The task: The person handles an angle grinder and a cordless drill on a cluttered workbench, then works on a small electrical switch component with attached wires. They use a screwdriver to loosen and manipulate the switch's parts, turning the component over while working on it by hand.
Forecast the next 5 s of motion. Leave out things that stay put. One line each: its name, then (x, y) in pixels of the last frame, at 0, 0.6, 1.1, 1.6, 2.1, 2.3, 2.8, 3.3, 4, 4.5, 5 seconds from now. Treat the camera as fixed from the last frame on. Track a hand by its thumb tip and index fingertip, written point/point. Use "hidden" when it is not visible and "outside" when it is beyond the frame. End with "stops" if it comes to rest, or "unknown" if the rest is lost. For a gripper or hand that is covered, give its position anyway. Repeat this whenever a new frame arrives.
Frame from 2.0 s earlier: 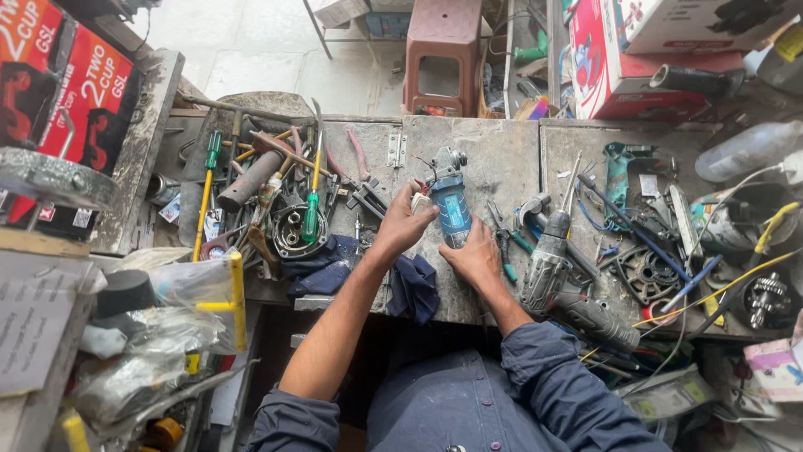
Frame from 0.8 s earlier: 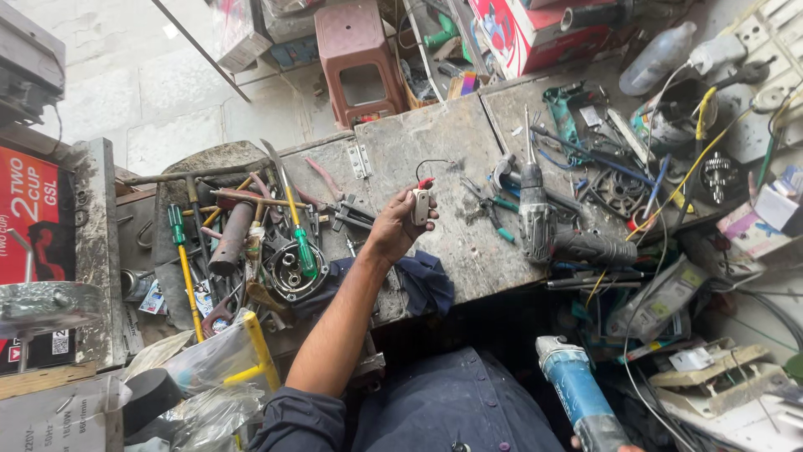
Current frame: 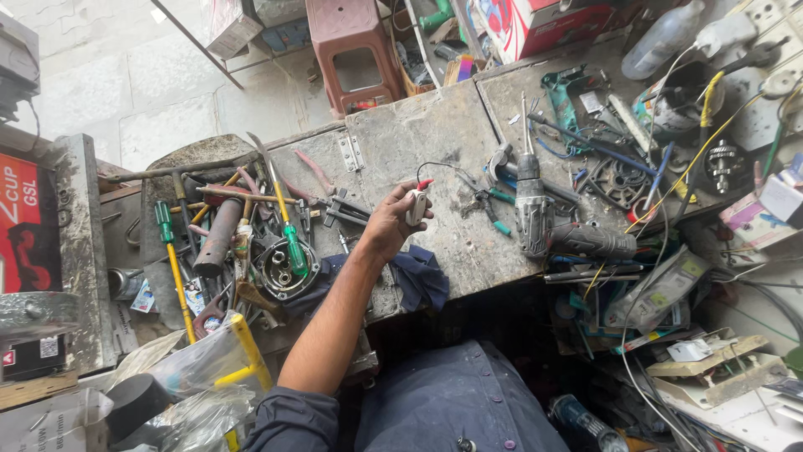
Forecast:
white switch with red lever and wire: (417, 206) (413, 204) (415, 205) (415, 205) (413, 208) (416, 200) (424, 193) (410, 187) (404, 186) (421, 188) (414, 183)
left hand: (411, 193)/(421, 185) (404, 192)/(414, 181) (408, 194)/(417, 185) (412, 196)/(423, 185) (409, 198)/(417, 188) (419, 200)/(425, 188) (427, 187)/(433, 180) (403, 178)/(414, 171) (409, 184)/(404, 179) (423, 190)/(420, 182) (418, 192)/(410, 183)
right hand: (579, 398)/(602, 398) (584, 393)/(603, 390) (586, 393)/(602, 390) (590, 394)/(604, 387) (559, 354)/(564, 345) (555, 308)/(556, 298) (528, 224)/(528, 210) (522, 211)/(521, 204) (609, 150)/(611, 145) (534, 66)/(535, 60) (445, 188)/(440, 184)

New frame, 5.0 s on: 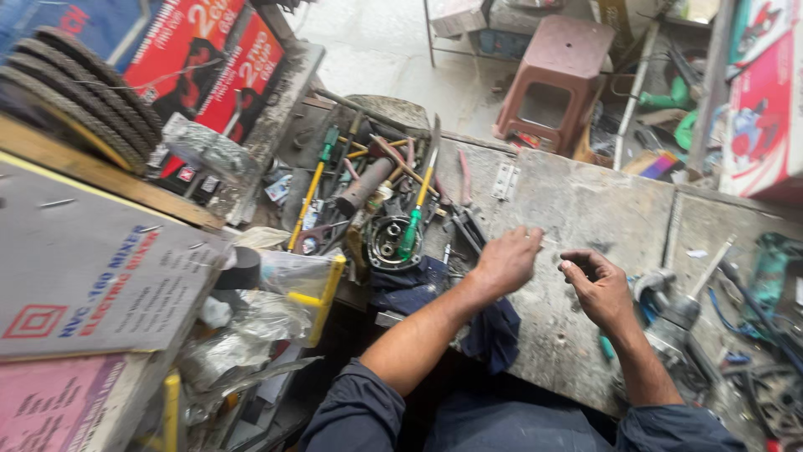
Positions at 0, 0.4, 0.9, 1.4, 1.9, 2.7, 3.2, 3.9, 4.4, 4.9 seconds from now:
grey cordless drill: (671, 348) (671, 348) (671, 348) (671, 348) (671, 348) (671, 348) (663, 367) (560, 333) (554, 337) (554, 337)
right hand: (564, 265)/(561, 258) (699, 335)/(702, 328) (672, 384)/(693, 384) (696, 334)/(701, 336) (672, 301)/(680, 310) (707, 327)/(713, 322) (635, 409)/(671, 366) (542, 370)/(562, 325) (647, 341)/(652, 333) (641, 340)/(651, 335)

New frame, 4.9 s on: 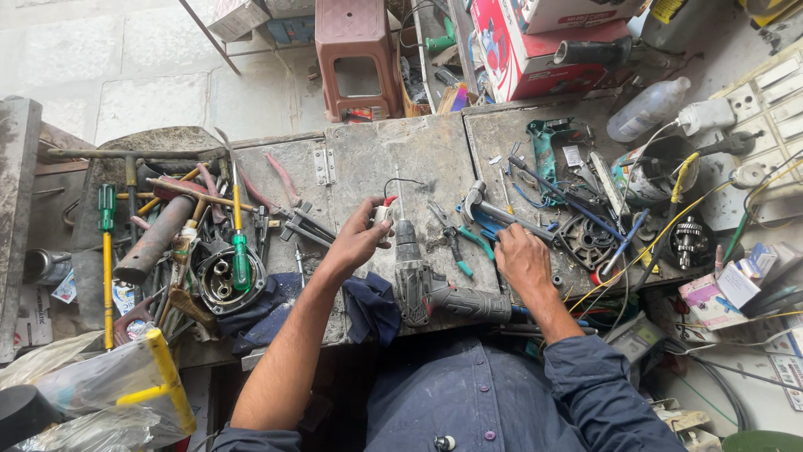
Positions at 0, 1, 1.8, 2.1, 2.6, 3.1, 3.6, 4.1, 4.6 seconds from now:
white switch with red lever and wire: (383, 215) (399, 221) (407, 226) (403, 235) (403, 227) (400, 224) (400, 223) (427, 219) (424, 215)
small blue-handled screwdriver: hidden (486, 235) (451, 236) (426, 258) (423, 258) (416, 253) (417, 249) (450, 242) (438, 233)
left hand: (390, 222)/(390, 202) (400, 227)/(405, 207) (410, 239)/(412, 212) (410, 245)/(410, 221) (409, 236)/(405, 213) (405, 232)/(405, 217) (406, 229)/(405, 215) (430, 225)/(430, 202) (430, 222)/(428, 199)
right hand: (497, 246)/(501, 238) (471, 232)/(470, 222) (443, 246)/(441, 252) (435, 254)/(423, 271) (429, 251)/(419, 266) (424, 250)/(414, 261) (416, 257)/(421, 250) (458, 236)/(444, 241) (441, 241)/(439, 229)

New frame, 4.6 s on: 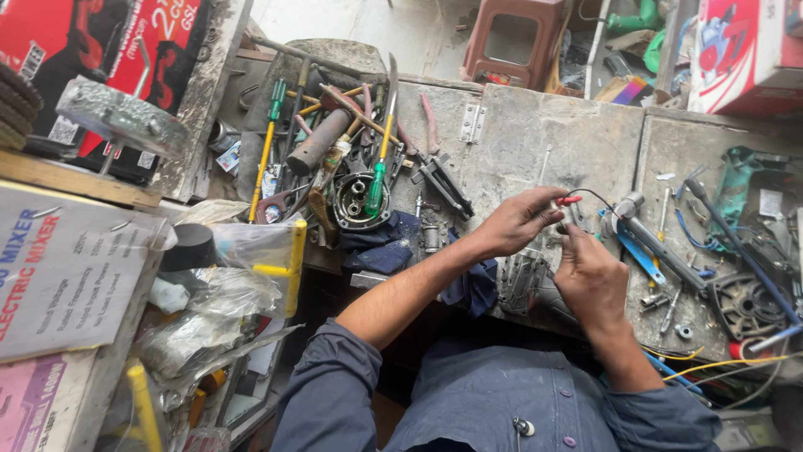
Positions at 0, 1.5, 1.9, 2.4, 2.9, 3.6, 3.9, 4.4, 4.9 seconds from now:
white switch with red lever and wire: (555, 207) (549, 216) (548, 220) (550, 226) (551, 226) (550, 222) (550, 222) (554, 230) (559, 240)
small blue-handled screwdriver: (565, 231) (594, 252) (590, 256) (586, 256) (583, 254) (588, 260) (611, 252) (571, 262) (569, 262)
left hand: (560, 216)/(566, 192) (553, 232)/(561, 206) (552, 237)/(561, 209) (554, 244)/(565, 216) (555, 245)/(567, 221) (555, 236)/(568, 220) (556, 231)/(568, 216) (550, 246)/(565, 220) (543, 248)/(565, 229)
right hand: (564, 240)/(566, 227) (584, 246)/(591, 237) (577, 252)/(585, 245) (582, 253)/(581, 253) (583, 253)/(576, 258) (571, 258)/(586, 253) (594, 238)/(589, 230) (575, 239)/(561, 231) (579, 238)/(573, 239)

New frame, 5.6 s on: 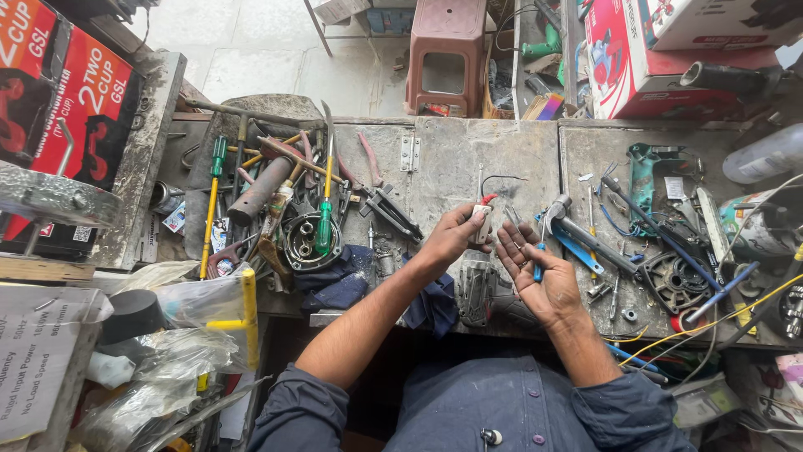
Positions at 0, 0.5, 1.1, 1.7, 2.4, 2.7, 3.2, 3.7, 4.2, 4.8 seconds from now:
white switch with red lever and wire: (481, 218) (469, 210) (469, 205) (484, 214) (497, 228) (496, 226) stops
small blue-handled screwdriver: (538, 257) (544, 236) (538, 212) (517, 252) (519, 268) (511, 260) (515, 258) (519, 248) (530, 256) (530, 256)
left hand: (481, 213)/(492, 214) (467, 201)/(479, 200) (470, 199)/(479, 199) (485, 217)/(495, 201) (494, 242)/(506, 211) (493, 238)/(503, 208) (497, 239)/(506, 210) (496, 230)/(502, 203) stops
right hand: (528, 244)/(522, 227) (522, 231)/(519, 225) (518, 202)/(514, 199) (514, 251)/(509, 244) (523, 258)/(509, 272) (512, 256)/(501, 267) (514, 267)/(514, 252) (521, 261)/(520, 240) (518, 257)/(523, 247) (520, 259)/(527, 251)

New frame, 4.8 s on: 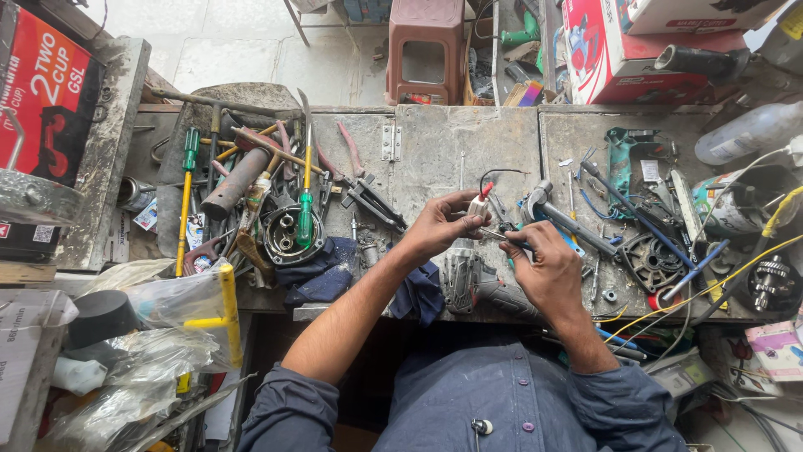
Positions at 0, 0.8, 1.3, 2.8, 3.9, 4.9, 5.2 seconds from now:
white switch with red lever and wire: (478, 210) (473, 213) (473, 212) (473, 214) (481, 231) stops
small blue-handled screwdriver: (514, 242) (504, 242) (505, 241) (509, 251) (491, 264) stops
left hand: (479, 219)/(484, 195) (476, 223)/(480, 197) (476, 223)/(480, 198) (475, 224)/(479, 199) (486, 246)/(489, 220) (479, 243)/(484, 221) (480, 243)/(484, 220)
right hand: (505, 246)/(511, 237) (504, 241)/(507, 239) (505, 240)/(508, 238) (495, 249)/(504, 240) (486, 235)/(478, 230) (493, 236)/(483, 233) (495, 233)/(482, 230)

